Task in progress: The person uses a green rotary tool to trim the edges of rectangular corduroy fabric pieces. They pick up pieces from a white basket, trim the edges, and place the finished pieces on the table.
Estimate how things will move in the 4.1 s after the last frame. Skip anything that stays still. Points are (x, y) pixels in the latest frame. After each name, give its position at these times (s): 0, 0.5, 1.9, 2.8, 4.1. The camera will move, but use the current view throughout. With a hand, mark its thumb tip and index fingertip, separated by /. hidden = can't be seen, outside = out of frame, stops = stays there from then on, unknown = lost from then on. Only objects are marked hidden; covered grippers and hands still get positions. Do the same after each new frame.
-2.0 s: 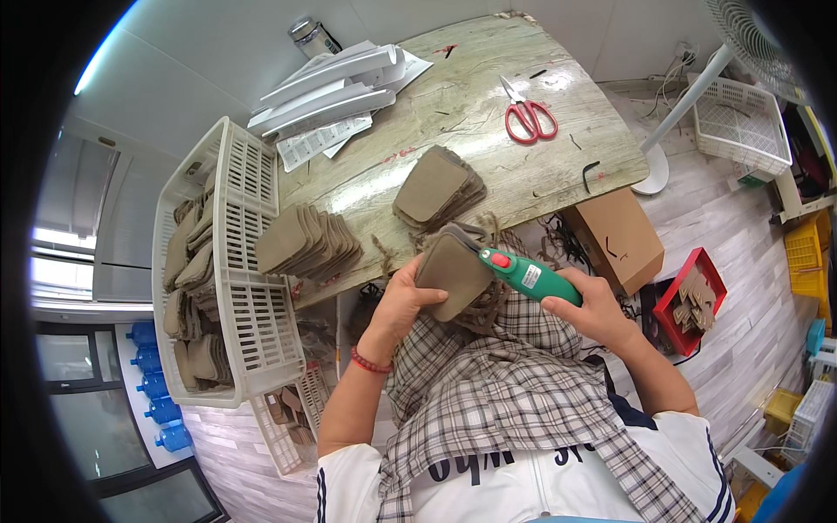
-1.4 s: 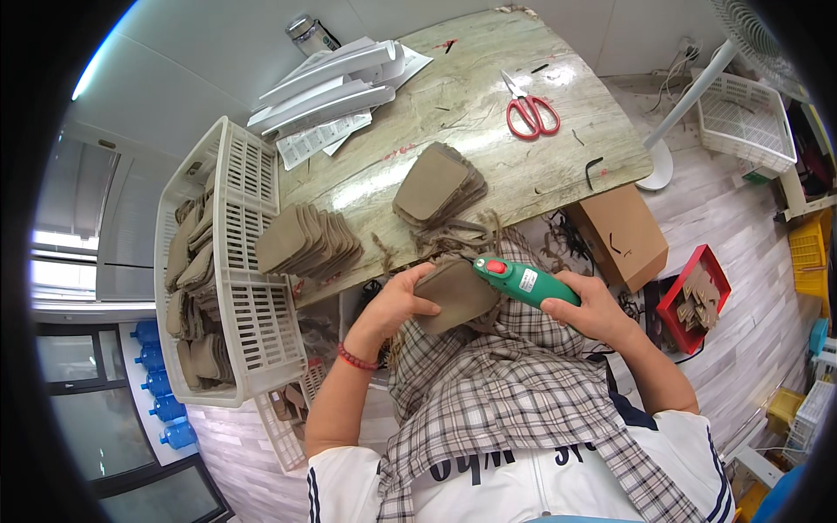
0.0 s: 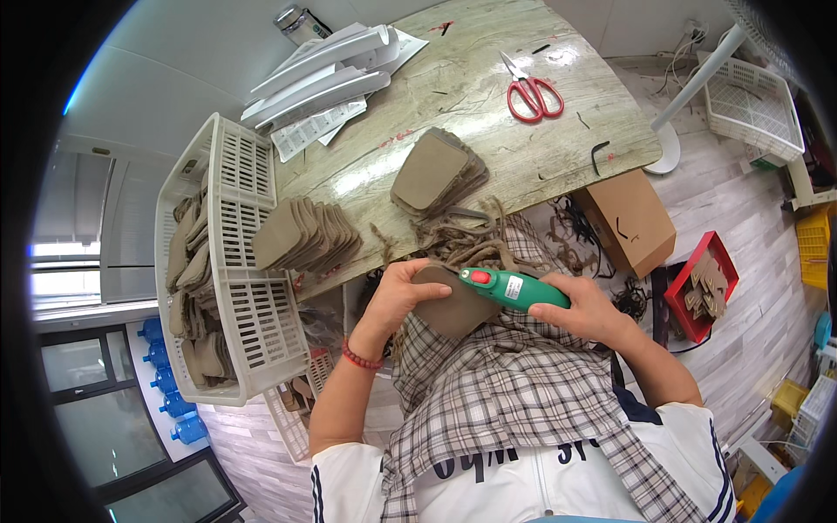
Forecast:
green rotary trimming tool: (513, 289) (516, 268) (530, 240) (527, 230) (552, 256)
brown corduroy piece: (454, 305) (382, 284) (271, 235) stops
brown corduroy piece: (426, 170) (426, 170) (405, 175) (433, 184) (453, 237)
left hand: (449, 291)/(450, 277) (361, 268)/(364, 255) (408, 192)/(394, 184) (451, 203)/(433, 183) (445, 261)/(439, 222)
right hand: (532, 313)/(538, 297) (533, 291)/(532, 283) (541, 269)/(547, 263) (537, 260)/(542, 257) (567, 286)/(570, 270)

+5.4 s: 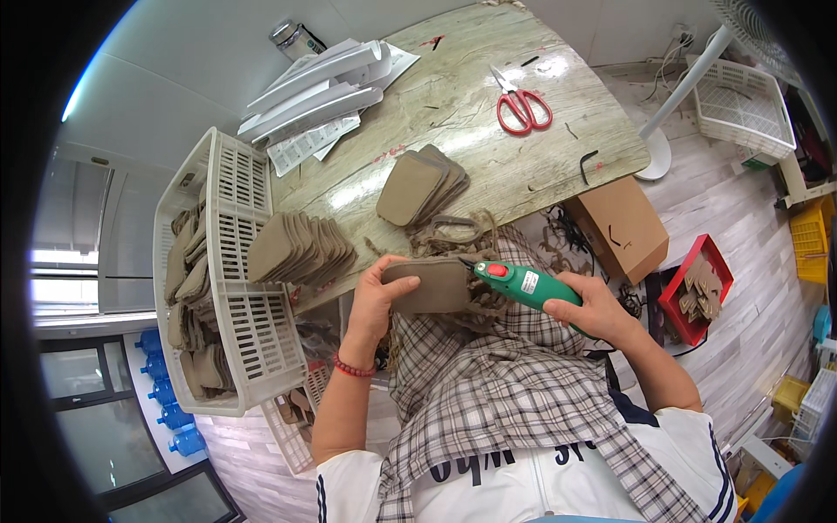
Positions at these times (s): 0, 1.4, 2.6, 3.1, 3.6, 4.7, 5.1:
green rotary trimming tool: (527, 284) (495, 298) (525, 266) (512, 254) (509, 253) (523, 233) (534, 255)
brown corduroy piece: (429, 285) (450, 322) (264, 255) stops
brown corduroy piece: (408, 188) (408, 188) (409, 186) (398, 198) (408, 201) (455, 224) (442, 245)
left hand: (416, 281)/(413, 264) (446, 313)/(448, 294) (407, 209)/(382, 194) (409, 215)/(395, 202) (419, 215)/(404, 204) (467, 241)/(452, 221) (442, 263)/(431, 230)
right hand: (547, 308)/(549, 299) (518, 320)/(521, 301) (539, 288)/(544, 291) (522, 283)/(530, 274) (519, 283)/(527, 276) (531, 262)/(536, 259) (547, 283)/(553, 272)

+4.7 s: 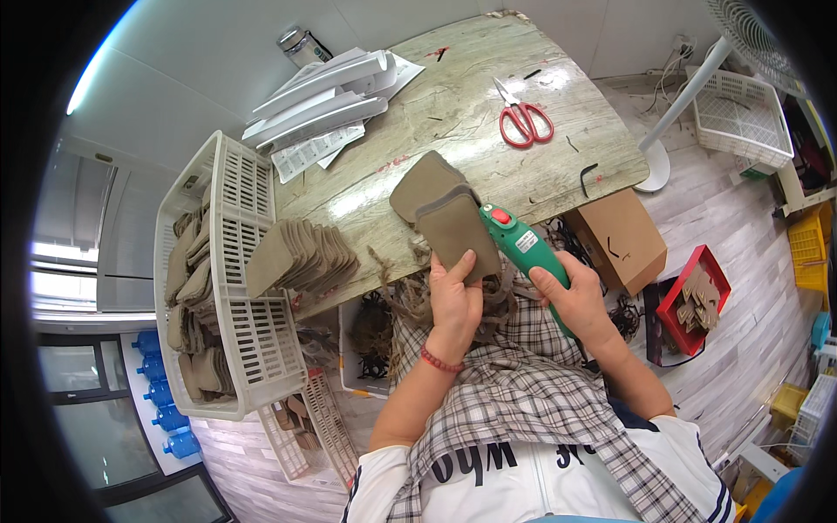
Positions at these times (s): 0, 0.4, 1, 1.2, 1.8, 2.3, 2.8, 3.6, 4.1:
green rotary trimming tool: (524, 245) (534, 266) (520, 284) (515, 283) (515, 300) (510, 310) (501, 310) (506, 285) (518, 276)
brown corduroy piece: (458, 235) (445, 255) (449, 283) (452, 291) (410, 294) (424, 307) (445, 325) (257, 262) (264, 259)
left hand: (470, 251)/(455, 232) (444, 273)/(434, 240) (442, 299)/(441, 265) (447, 305)/(447, 272) (399, 284)/(395, 274) (416, 296)/(414, 285) (441, 317)/(440, 304) (242, 259)/(229, 255) (399, 207)/(382, 184)
right hand: (532, 273)/(537, 270) (547, 293)/(553, 283) (536, 313)/(542, 293) (530, 311)/(536, 295) (535, 325)/(536, 312) (529, 333)/(533, 315) (521, 334)/(526, 316) (523, 308)/(525, 306) (532, 299)/(537, 300)

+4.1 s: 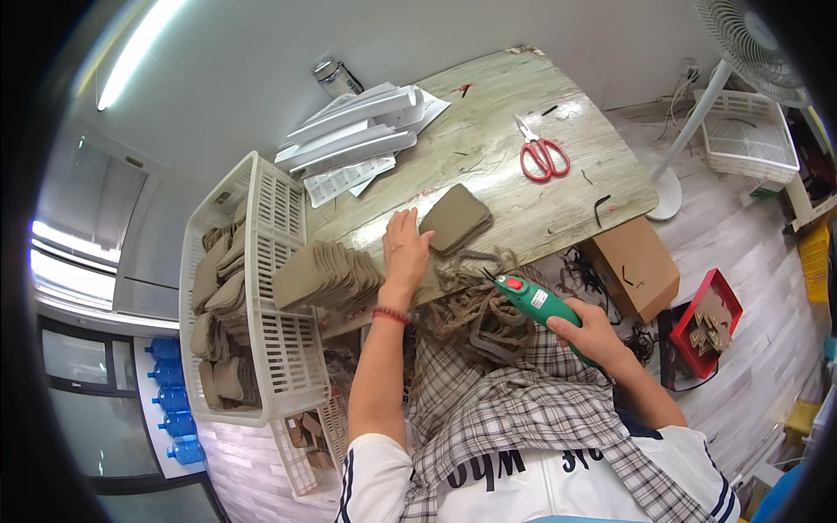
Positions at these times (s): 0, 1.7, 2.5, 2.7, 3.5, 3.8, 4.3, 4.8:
green rotary trimming tool: (538, 301) (532, 289) (543, 276) (547, 280) (552, 312) (546, 310) (546, 322) (544, 331)
brown corduroy piece: (452, 217) (445, 243) (481, 265) (478, 274) (478, 305) (485, 312) (469, 330) (456, 320)
left hand: (429, 234)/(414, 212) (464, 260)/(446, 243) (496, 284)/(481, 263) (489, 293)/(479, 270) (470, 325)/(470, 285) (477, 330)/(481, 292) (453, 339)/(466, 317) (445, 309)/(443, 300)
right hand: (551, 322)/(555, 323) (541, 315)/(547, 309) (550, 303)/(555, 298) (555, 306)/(558, 301) (565, 338)/(571, 320) (558, 337)/(564, 322) (564, 345)/(565, 335) (561, 351)/(564, 339)

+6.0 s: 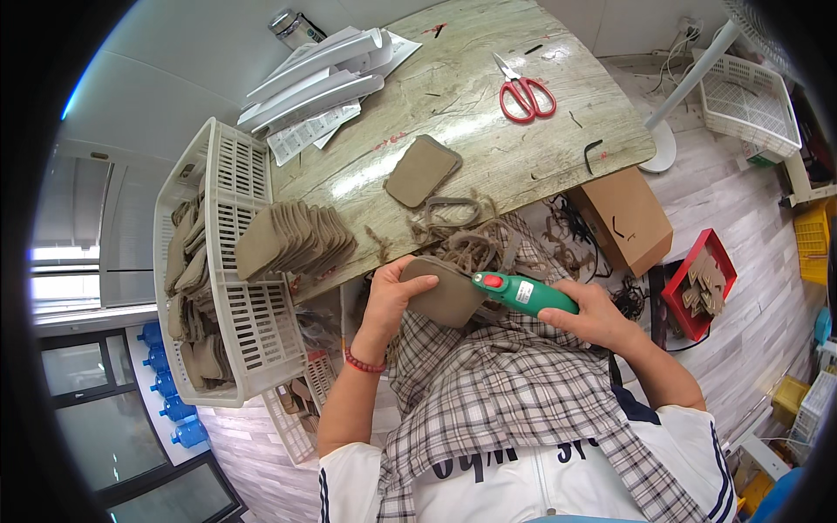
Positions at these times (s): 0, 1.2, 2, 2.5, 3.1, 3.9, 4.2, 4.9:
green rotary trimming tool: (523, 293) (529, 251) (538, 251) (520, 239) (519, 238) (526, 222) (537, 225) (548, 264)
brown corduroy piece: (443, 292) (313, 210) (365, 141) stops
brown corduroy piece: (422, 171) (422, 171) (421, 178) (395, 189) (415, 193) (453, 212) (458, 227) (461, 257)
left hand: (434, 278)/(436, 267) (293, 206)/(289, 190) (416, 192)/(396, 189) (415, 198)/(393, 184) (441, 205)/(417, 189) (474, 228)/(451, 207) (473, 244)/(453, 215) (449, 275)/(450, 232)
right hand: (543, 318)/(547, 301) (543, 275)/(545, 279) (551, 276)/(555, 275) (529, 270)/(537, 262) (529, 268)/(536, 262) (536, 253)/(540, 254) (549, 256)/(551, 256) (563, 294)/(569, 275)

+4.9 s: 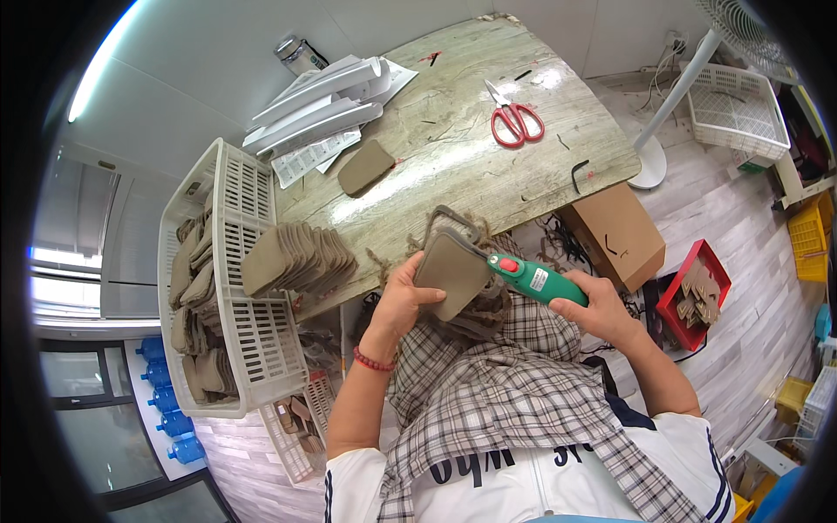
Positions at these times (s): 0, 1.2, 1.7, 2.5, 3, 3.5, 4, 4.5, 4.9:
green rotary trimming tool: (538, 280) (522, 296) (518, 301) (504, 304) (517, 288) (539, 253) (519, 231) (512, 186) (516, 195)
brown corduroy piece: (452, 272) (418, 289) (430, 299) (451, 325) (349, 237) (363, 168) (355, 168) stops
left hand: (445, 293)/(444, 252) (406, 278)/(403, 269) (423, 286)/(422, 274) (450, 313)/(451, 300) (333, 231)/(327, 213) (349, 173)/(323, 160) (69, 369)/(60, 311) (191, 325)/(216, 340) (187, 297)/(208, 313)
right hand: (552, 307)/(559, 290) (542, 317)/(544, 313) (536, 323)/(540, 309) (524, 326)/(526, 308) (534, 309)/(537, 306) (551, 272)/(554, 274) (532, 250)/(540, 255) (523, 204)/(548, 207) (523, 207)/(540, 217)

